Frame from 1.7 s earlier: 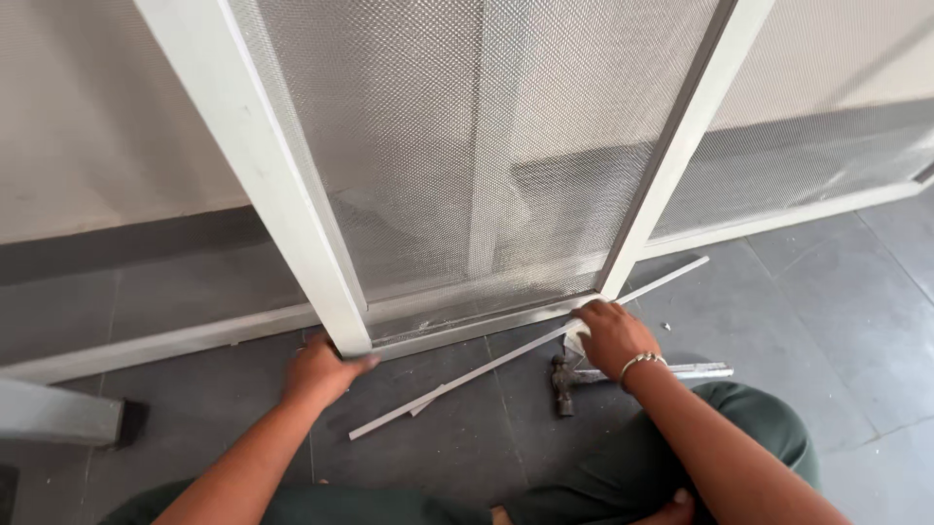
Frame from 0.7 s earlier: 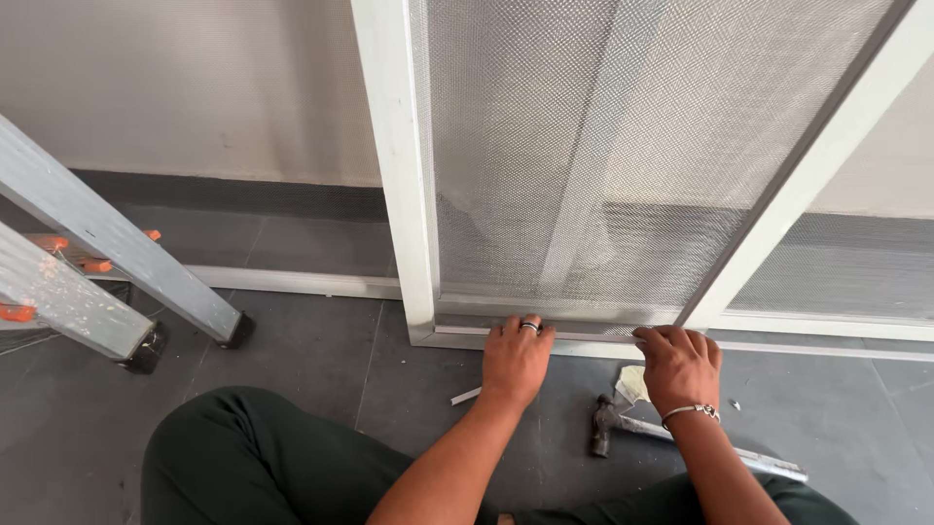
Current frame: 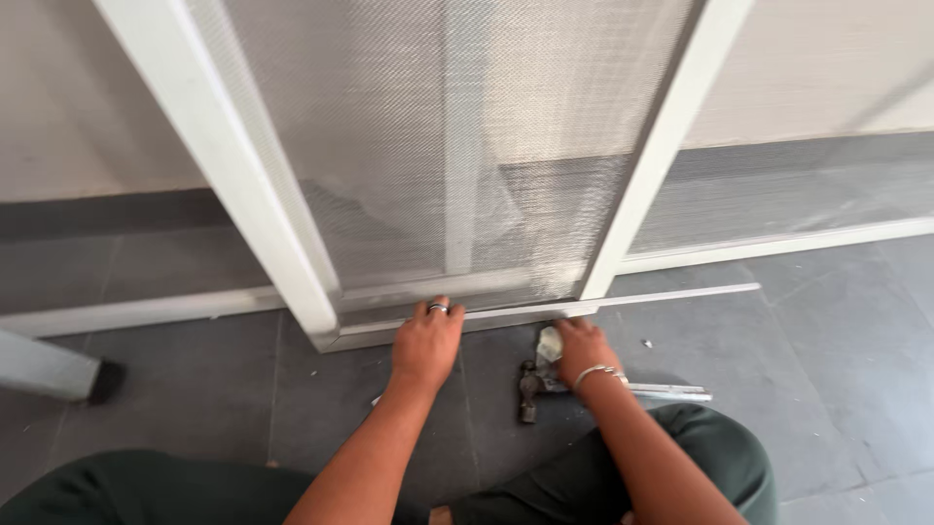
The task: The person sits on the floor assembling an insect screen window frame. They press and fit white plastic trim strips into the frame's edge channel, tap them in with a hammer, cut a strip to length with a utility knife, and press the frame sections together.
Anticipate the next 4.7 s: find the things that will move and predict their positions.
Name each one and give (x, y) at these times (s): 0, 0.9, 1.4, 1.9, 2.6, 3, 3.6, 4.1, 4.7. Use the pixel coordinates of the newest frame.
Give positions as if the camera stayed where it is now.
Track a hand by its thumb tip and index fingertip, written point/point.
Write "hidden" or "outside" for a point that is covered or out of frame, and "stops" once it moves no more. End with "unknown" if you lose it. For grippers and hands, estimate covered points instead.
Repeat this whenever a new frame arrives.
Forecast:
long white plastic trim strip: (540, 309) (552, 305) (553, 308) (556, 305) (555, 307) (553, 306) (552, 306) (547, 318) (394, 391)
knife with pale wrapped handle: (549, 344) (607, 315) (605, 315) (604, 341) (612, 321) (601, 315) (620, 340) (654, 320) (538, 366)
left hand: (446, 325)/(451, 314) (457, 326)/(459, 317) (459, 326)/(461, 316) (453, 327)/(458, 315) (455, 323)/(457, 318) (450, 327)/(455, 315) (450, 325)/(453, 317) (443, 341)/(449, 328) (404, 396)/(395, 388)
right hand: (556, 356)/(554, 322) (601, 324)/(614, 319) (599, 329)/(612, 322) (600, 353)/(610, 346) (599, 328)/(616, 327) (592, 327)/(608, 322) (614, 349)/(628, 342) (644, 311)/(647, 309) (532, 354)/(522, 358)

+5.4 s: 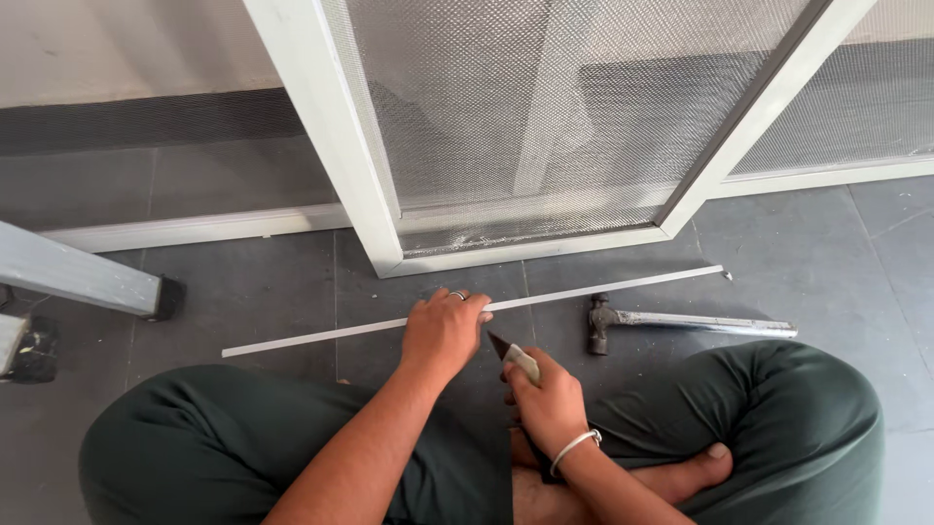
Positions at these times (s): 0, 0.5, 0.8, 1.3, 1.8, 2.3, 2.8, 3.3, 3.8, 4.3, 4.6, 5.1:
long white plastic trim strip: (474, 309) (476, 309) (479, 308) (478, 307) (476, 311) (472, 313) (477, 313) (485, 312) (492, 311) (498, 314) (499, 306) (509, 307)
knife with pale wrapped handle: (518, 360) (556, 314) (542, 314) (535, 312) (534, 317) (524, 299) (532, 319) (534, 320) (528, 305) (539, 321) (536, 348) (555, 355)
left hand: (486, 315)/(482, 306) (484, 316)/(481, 304) (484, 316)/(480, 304) (494, 312)/(476, 309) (502, 310)/(484, 310) (498, 312)/(485, 310) (494, 311)/(486, 311) (495, 311)/(488, 310) (493, 311)/(488, 309) (493, 313)/(490, 308) (505, 307)/(492, 306) (508, 314)/(487, 308)
right hand: (514, 364)/(511, 363) (549, 319)/(556, 308) (534, 320)/(540, 309) (530, 319)/(537, 310) (526, 325)/(537, 315) (520, 312)/(530, 304) (524, 323)/(535, 307) (525, 322)/(537, 308) (523, 316)/(535, 304) (529, 329)/(541, 308) (535, 353)/(545, 337) (541, 323)/(544, 296)

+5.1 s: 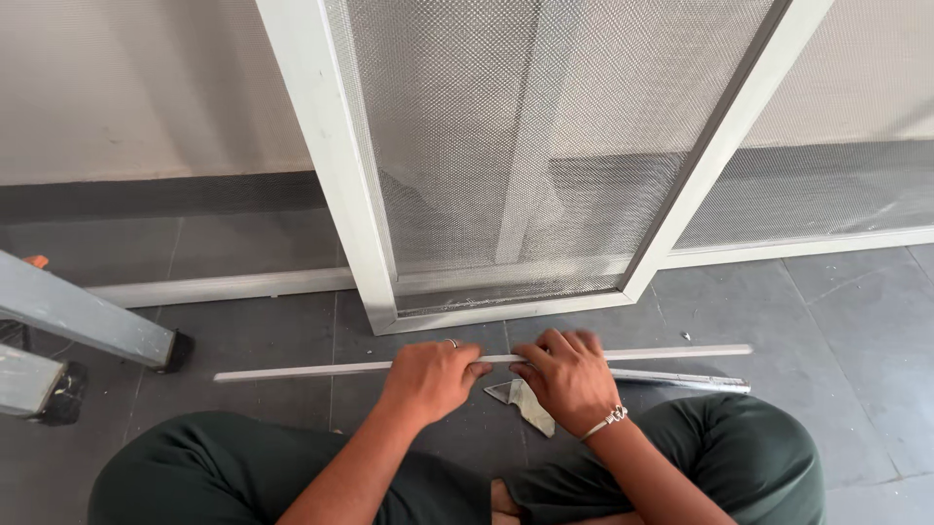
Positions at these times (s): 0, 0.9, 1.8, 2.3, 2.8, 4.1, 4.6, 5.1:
white-framed mesh screen panel: (528, 153) (528, 153) (528, 153) (528, 153) (528, 153) (521, 140) (508, 144) (503, 143)
long white plastic trim strip: (489, 359) (494, 366) (352, 378) (351, 373) (434, 367) (510, 303) stops
shorter white plastic trim piece: hidden hidden (646, 369) (614, 317) (604, 331) stops
left hand: (488, 365)/(470, 361) (496, 368)/(481, 366) (487, 348)/(472, 346) (475, 351)/(475, 335) (476, 360)/(480, 341) (405, 307)/(362, 299) (402, 314)/(361, 301) (404, 316)/(363, 306)
right hand: (516, 372)/(518, 349) (514, 374)/(514, 361) (518, 338)/(520, 331) (516, 349)/(513, 336) (575, 321)/(569, 319) (621, 288)/(603, 290) (616, 289)/(598, 293) (612, 284)/(608, 303)

